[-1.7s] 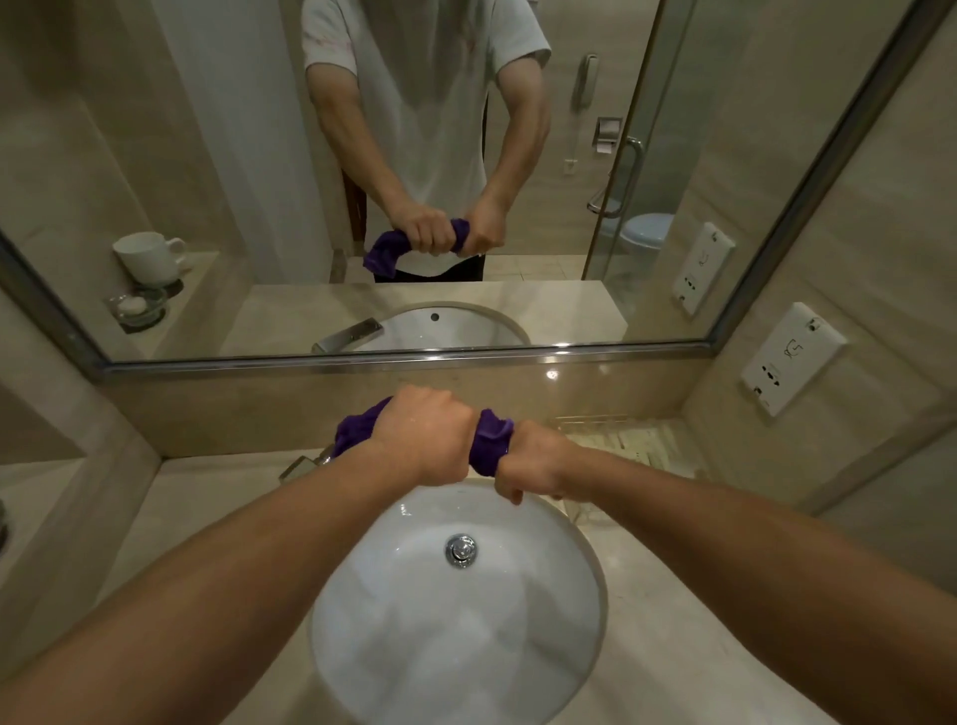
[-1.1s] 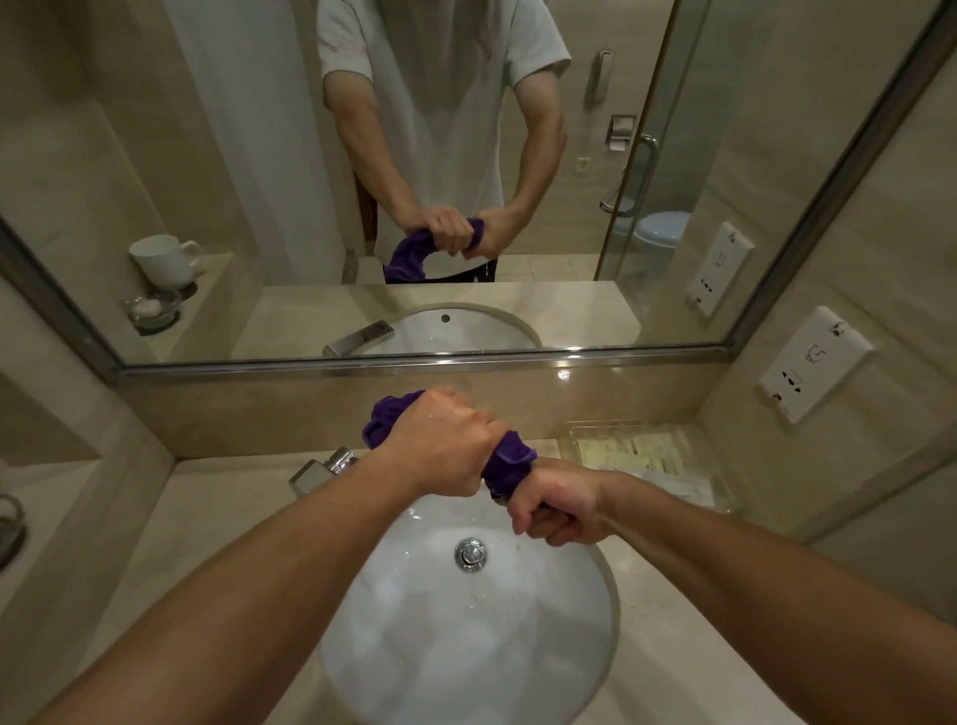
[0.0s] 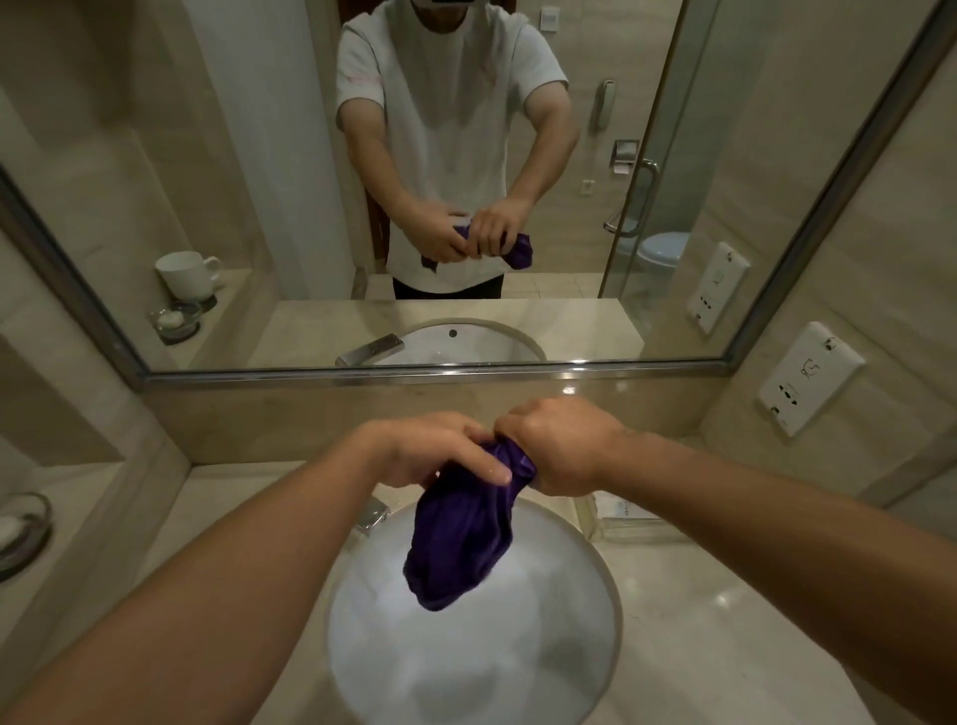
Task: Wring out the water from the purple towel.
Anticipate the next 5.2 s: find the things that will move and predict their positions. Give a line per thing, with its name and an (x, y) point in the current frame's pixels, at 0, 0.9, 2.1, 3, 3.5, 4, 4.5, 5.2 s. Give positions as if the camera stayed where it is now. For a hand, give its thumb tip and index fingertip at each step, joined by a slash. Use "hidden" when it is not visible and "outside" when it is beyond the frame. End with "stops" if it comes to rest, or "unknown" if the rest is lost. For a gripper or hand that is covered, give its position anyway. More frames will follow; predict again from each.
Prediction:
purple towel: (481, 501) (498, 449) (481, 458) (481, 439) (518, 467) (486, 415) (491, 427) (546, 477)
left hand: (512, 490)/(511, 478) (487, 458)/(482, 453) (493, 458)/(531, 467) (480, 484)/(465, 464) (484, 413)/(490, 396) (481, 441)/(476, 400) (492, 433)/(553, 449) (469, 445)/(462, 438)
right hand: (511, 463)/(505, 444) (511, 496)/(514, 485) (492, 407)/(483, 376) (501, 437)/(491, 424) (470, 463)/(483, 451) (491, 440)/(488, 425) (487, 379)/(485, 353) (500, 445)/(503, 439)

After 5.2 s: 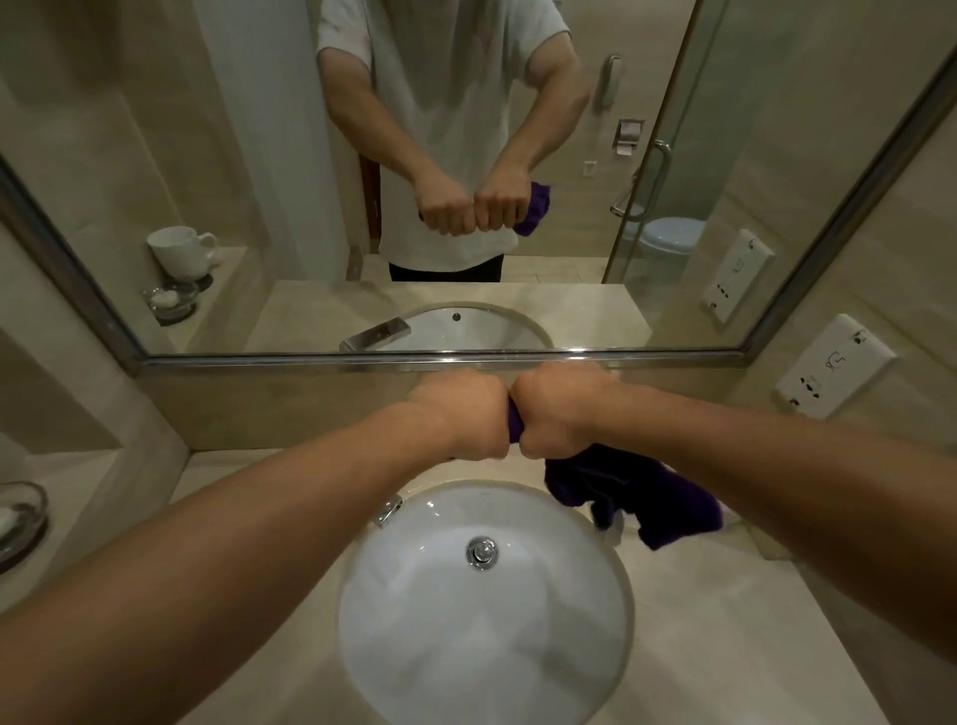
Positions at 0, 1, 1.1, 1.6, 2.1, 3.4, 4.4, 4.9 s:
purple towel: (576, 472) (529, 414) (534, 417) (549, 429) (529, 421) (542, 446) (575, 510) (567, 517)
left hand: (494, 438)/(487, 430) (542, 437)/(527, 418) (521, 400)/(537, 436) (561, 467)/(619, 454) (500, 442)/(504, 423) (538, 463)/(576, 472) (509, 423)/(521, 412) (507, 426)/(512, 416)
right hand: (527, 439)/(530, 433) (544, 421)/(533, 407) (544, 411)/(542, 396) (533, 379)/(531, 383) (553, 425)/(539, 418) (536, 412)/(547, 413) (516, 495)/(529, 479) (519, 499)/(539, 477)

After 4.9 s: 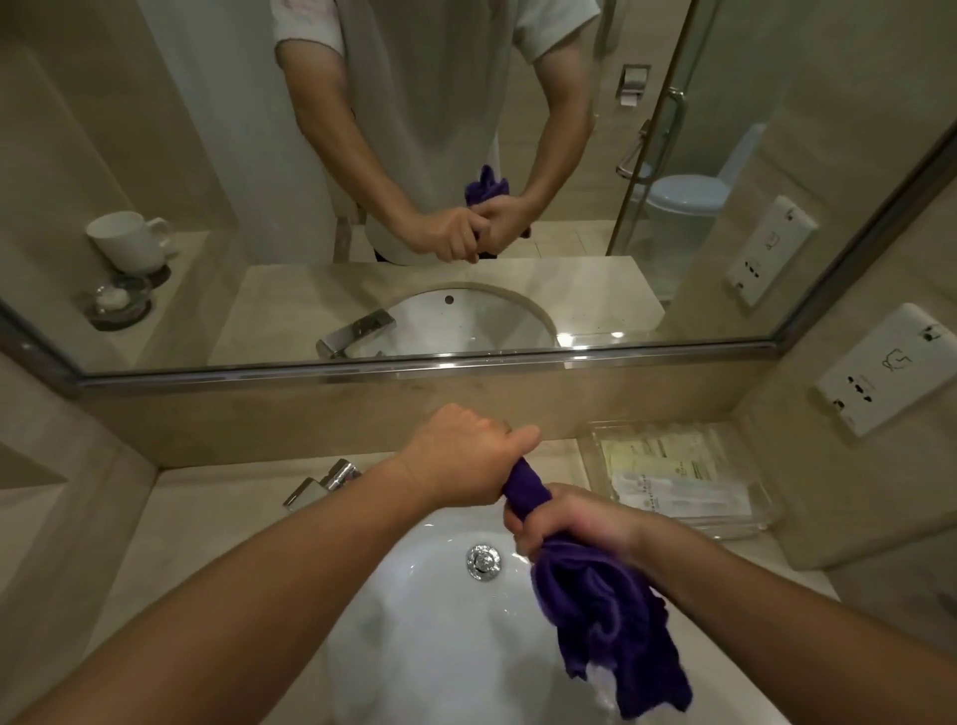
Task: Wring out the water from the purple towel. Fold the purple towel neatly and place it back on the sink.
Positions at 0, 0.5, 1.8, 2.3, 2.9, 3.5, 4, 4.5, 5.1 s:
purple towel: (580, 576) (556, 485) (534, 490) (492, 488) (333, 646) outside hidden outside outside
left hand: (505, 456)/(511, 445) (528, 555)/(565, 555) (494, 503)/(483, 496) (429, 460)/(484, 486) (81, 573)/(168, 607) (2, 667)/outside unknown
right hand: (521, 558)/(544, 524) (570, 467)/(573, 452) (543, 525)/(548, 490) (495, 543)/(504, 452) (376, 517)/(360, 513) outside unknown

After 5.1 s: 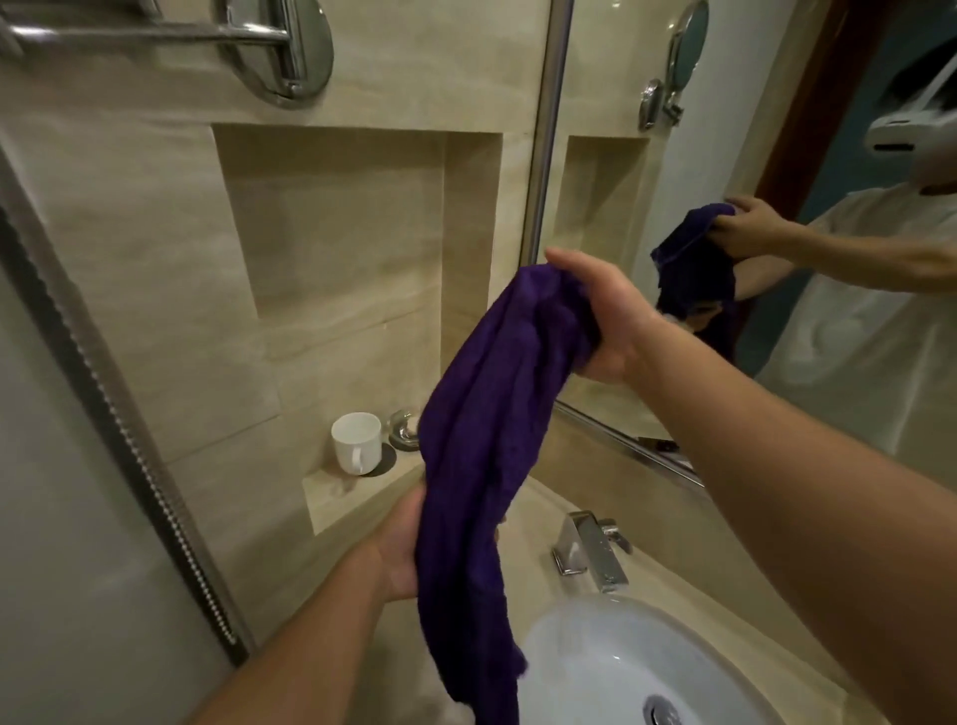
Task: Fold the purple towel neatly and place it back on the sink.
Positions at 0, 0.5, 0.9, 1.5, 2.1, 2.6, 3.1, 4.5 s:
purple towel: (478, 456) (501, 444) (506, 436) (519, 433) (543, 418) (535, 416) (537, 426) (571, 394)
left hand: (471, 466)/(507, 510) (461, 289)/(560, 341) (488, 258)/(578, 341) (497, 316)/(509, 341) (480, 283)/(485, 286) (445, 288)/(454, 275) (432, 293)/(445, 286) (401, 283)/(435, 254)
right hand: (536, 256)/(525, 294) (572, 352)/(566, 457) (562, 331)/(530, 385) (592, 331)/(580, 330) (626, 315)/(637, 318) (649, 318)/(671, 332) (714, 233)/(714, 254) (770, 264)/(769, 253)

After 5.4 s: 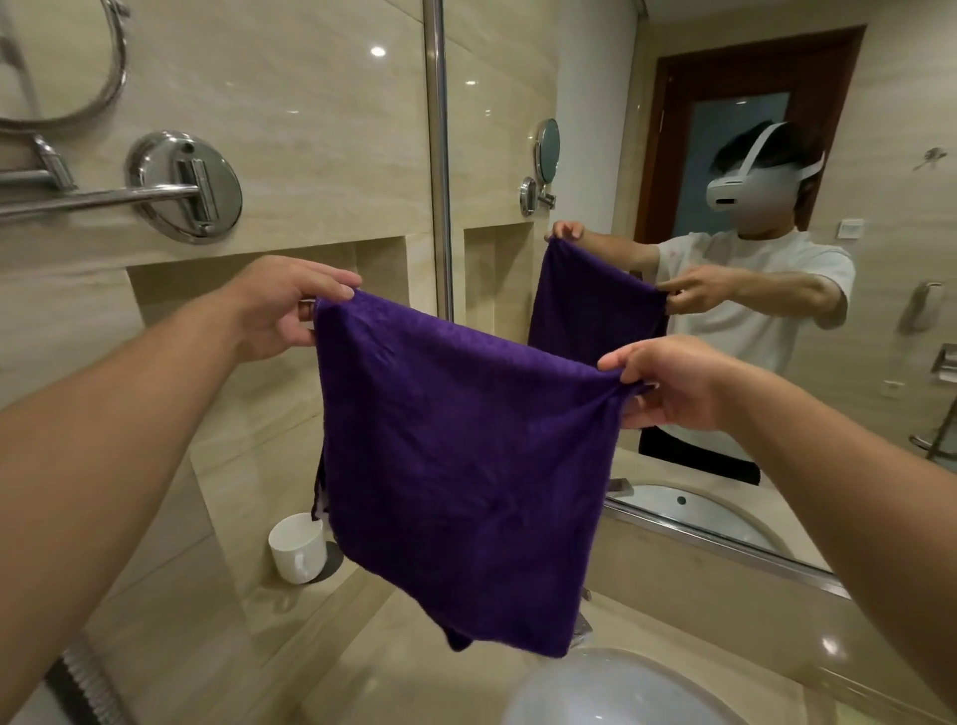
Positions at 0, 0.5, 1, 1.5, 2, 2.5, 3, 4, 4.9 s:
purple towel: (464, 471) (467, 444) (499, 476) (479, 449) (469, 486) (451, 454) (407, 499) (435, 670) outside
left hand: (351, 305)/(364, 287) (366, 311)/(379, 297) (366, 355)/(388, 326) (322, 349)/(341, 340) (309, 377)/(318, 354) (283, 368)/(276, 382) (241, 400)/(244, 395) (204, 652)/(211, 652) outside
right hand: (632, 385)/(600, 370) (619, 372)/(624, 364) (655, 364)/(639, 354) (641, 332)/(620, 336) (619, 325)/(600, 337) (597, 323)/(584, 338) (558, 349)/(541, 359) (544, 499)/(540, 507) (550, 665)/(539, 673)

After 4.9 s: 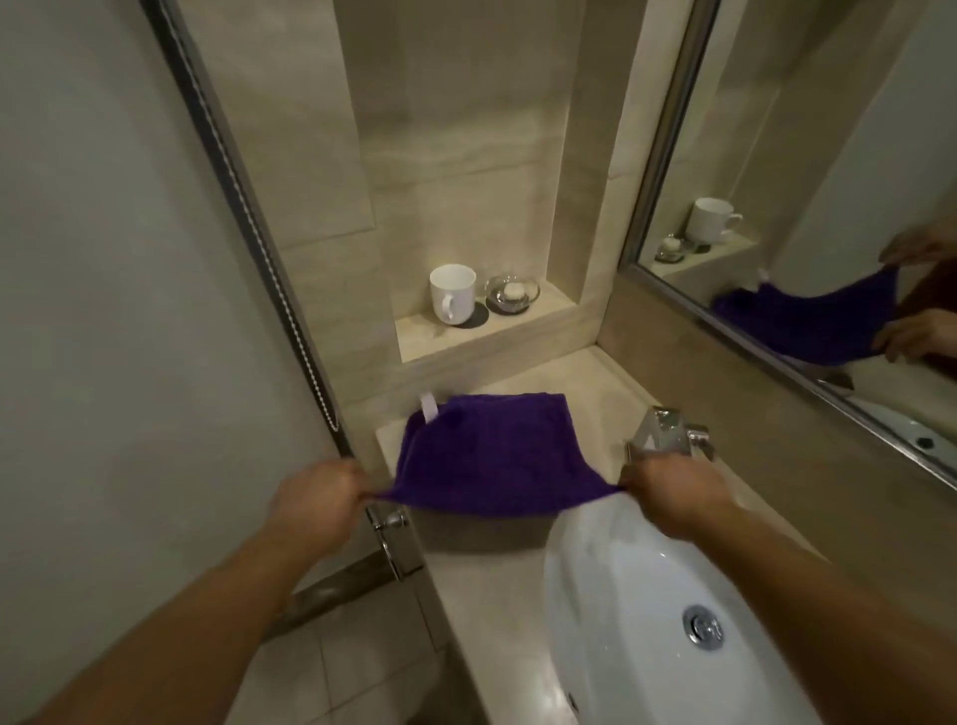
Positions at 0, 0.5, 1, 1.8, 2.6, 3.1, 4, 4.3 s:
purple towel: (490, 456) (497, 538) (477, 366) (495, 521) (494, 490) stops
left hand: (373, 491)/(384, 484) (357, 628)/(364, 629) (333, 265)/(340, 266) (385, 587)/(392, 587) (381, 468)/(388, 470) (395, 456)/(402, 458) (422, 463)/(424, 462) (428, 452)/(427, 449)
right hand: (631, 479)/(618, 481) (656, 595)/(649, 599) (650, 278)/(641, 287) (649, 533)/(635, 537) (607, 423)/(598, 430) (575, 418)/(569, 425) (555, 437)/(547, 435) (562, 438)/(554, 435)

